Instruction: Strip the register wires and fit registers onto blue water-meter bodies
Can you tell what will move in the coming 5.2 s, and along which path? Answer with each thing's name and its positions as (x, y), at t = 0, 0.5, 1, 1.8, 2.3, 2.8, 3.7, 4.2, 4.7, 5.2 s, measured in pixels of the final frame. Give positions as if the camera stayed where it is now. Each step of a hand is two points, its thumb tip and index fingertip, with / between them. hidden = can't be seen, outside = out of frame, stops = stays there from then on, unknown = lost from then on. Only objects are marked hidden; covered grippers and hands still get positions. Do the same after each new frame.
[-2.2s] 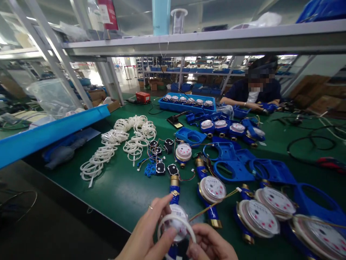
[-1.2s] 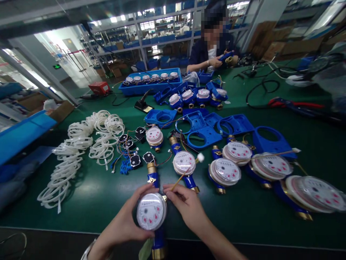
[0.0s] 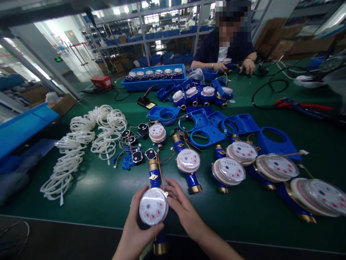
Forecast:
blue water meter with white dial: (154, 207) (148, 210) (120, 223) outside stops
strung bundle of white rings: (88, 140) (88, 140) (88, 140) (88, 140) (88, 140) (86, 142) (81, 142) (92, 163) (99, 162) (96, 157)
left hand: (159, 218)/(145, 188) (153, 227)/(149, 189) (141, 195)/(151, 192) (102, 183)/(104, 179) (69, 202)/(67, 204) (56, 193)/(61, 194) outside/(4, 130) (44, 140)/(60, 146) (74, 146)/(82, 151) (54, 166)/(65, 165)
right hand: (166, 199)/(164, 180) (157, 230)/(154, 187) (161, 227)/(154, 190) unknown

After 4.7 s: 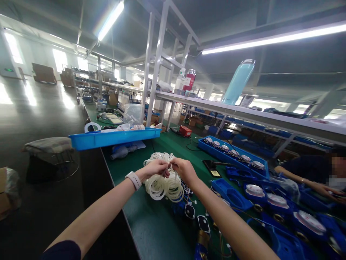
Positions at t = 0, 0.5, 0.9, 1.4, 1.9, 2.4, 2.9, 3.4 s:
left hand: (172, 165)/(171, 170) (154, 165)/(156, 169) (169, 165)/(166, 170) (163, 162)/(164, 163) (168, 164)/(169, 168) (167, 183)/(170, 180) (167, 178)/(169, 180) (162, 175)/(162, 177)
right hand: (171, 165)/(169, 166) (183, 171)/(183, 175) (167, 164)/(165, 171) (166, 170)/(167, 171) (164, 177)/(164, 178) (165, 182)/(166, 184) (168, 178)/(167, 178) (170, 181)/(173, 186)

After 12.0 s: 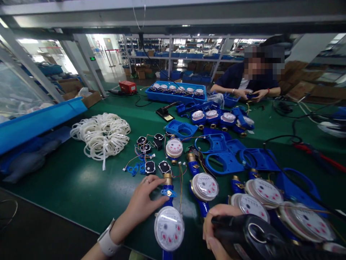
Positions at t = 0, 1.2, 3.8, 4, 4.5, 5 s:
blue water meter with white dial: (169, 224) (169, 224) (184, 221) (185, 222) (183, 226) (183, 226)
black electric screwdriver: (254, 237) (215, 143) (204, 168) (204, 168) (204, 168) (223, 157)
small blue plastic bracket: (168, 193) hidden hidden hidden hidden (181, 194)
right hand: (206, 228)/(211, 215) (224, 157)/(222, 143) (141, 185)/(139, 188) (140, 196)/(139, 197) (153, 182)/(146, 180) (234, 163)/(229, 157)

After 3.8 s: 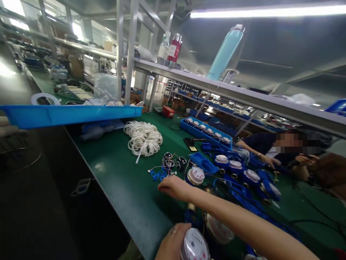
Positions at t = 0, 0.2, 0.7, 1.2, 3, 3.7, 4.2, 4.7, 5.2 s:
black electric screwdriver: (231, 195) (231, 195) (231, 195) (242, 207) (272, 225) (277, 204) (261, 192) (258, 193) (256, 191)
left hand: outside/(192, 227) outside/(191, 227) (147, 206)/(149, 200) (156, 201)/(156, 195) (193, 222)/(187, 210) (193, 224)/(195, 210) (193, 226)/(196, 218) stops
right hand: (161, 190)/(157, 192) (153, 201)/(151, 201) (174, 192)/(168, 188) (253, 221)/(247, 213) (297, 237)/(301, 224) (249, 200)/(260, 193) (220, 193)/(228, 188) (219, 193)/(226, 189) (218, 194)/(225, 186)

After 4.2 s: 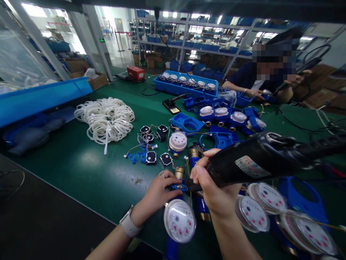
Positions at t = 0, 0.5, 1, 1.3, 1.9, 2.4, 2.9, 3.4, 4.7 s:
black electric screwdriver: (246, 162) (244, 163) (240, 162) (253, 163) (257, 193) (252, 203) (249, 184) (223, 156) (216, 156)
left hand: (181, 192)/(183, 183) (181, 192)/(183, 184) (181, 191)/(183, 184) (174, 187)/(174, 178) (154, 179)/(154, 181) (169, 197)/(162, 192) (174, 212)/(167, 174) (180, 220)/(168, 178) (179, 218)/(167, 178)
right hand: (195, 165)/(204, 156) (194, 165)/(203, 157) (193, 166)/(200, 155) (202, 165)/(210, 151) (235, 183)/(252, 166) (256, 198)/(264, 174) (213, 172)/(224, 157) (182, 163)/(190, 154) (182, 163)/(188, 150)

